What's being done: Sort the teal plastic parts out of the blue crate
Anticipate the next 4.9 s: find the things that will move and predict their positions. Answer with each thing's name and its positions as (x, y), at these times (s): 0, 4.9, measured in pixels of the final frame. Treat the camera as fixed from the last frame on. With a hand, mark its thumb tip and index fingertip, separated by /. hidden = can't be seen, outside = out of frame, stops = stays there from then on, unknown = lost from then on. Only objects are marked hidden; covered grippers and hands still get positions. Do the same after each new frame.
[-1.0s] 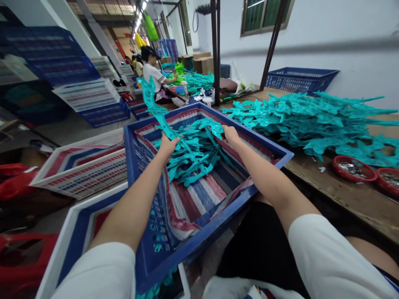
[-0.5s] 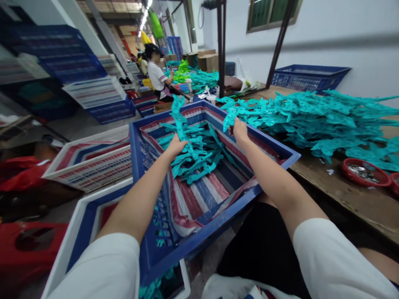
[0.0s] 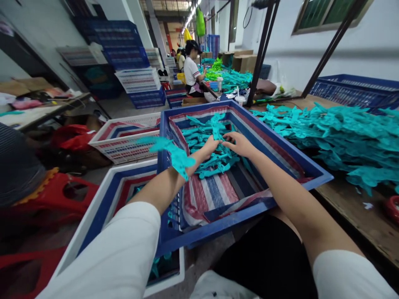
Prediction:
left hand: (224, 140)/(221, 137) (240, 124)/(247, 131)
right hand: (220, 144)/(221, 137) (252, 119)/(249, 120)

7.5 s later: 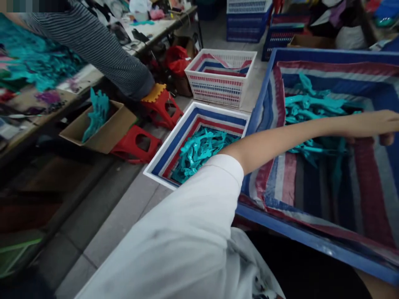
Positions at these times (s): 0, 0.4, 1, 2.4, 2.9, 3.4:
right hand: (357, 73)/(334, 96) outside outside unknown

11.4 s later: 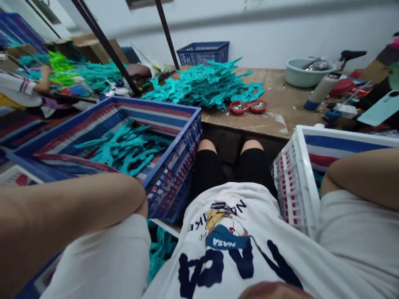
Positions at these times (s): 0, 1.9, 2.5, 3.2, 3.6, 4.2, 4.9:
teal plastic part: hidden hidden hidden hidden hidden (141, 161) (51, 131)

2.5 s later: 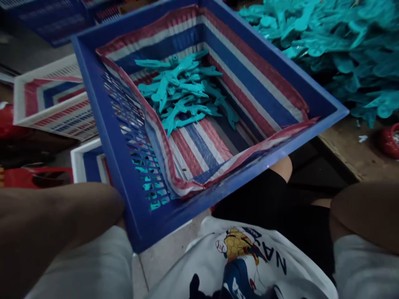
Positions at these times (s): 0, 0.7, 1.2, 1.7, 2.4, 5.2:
teal plastic part: hidden hidden hidden (188, 115) (86, 25) hidden

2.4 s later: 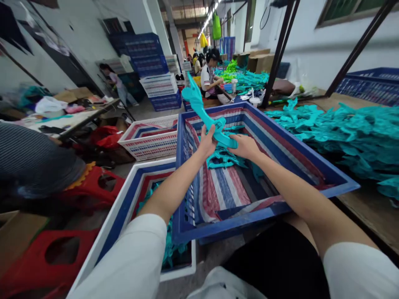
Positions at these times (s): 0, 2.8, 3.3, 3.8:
teal plastic part: (256, 169) (256, 169) (251, 163) (246, 157)

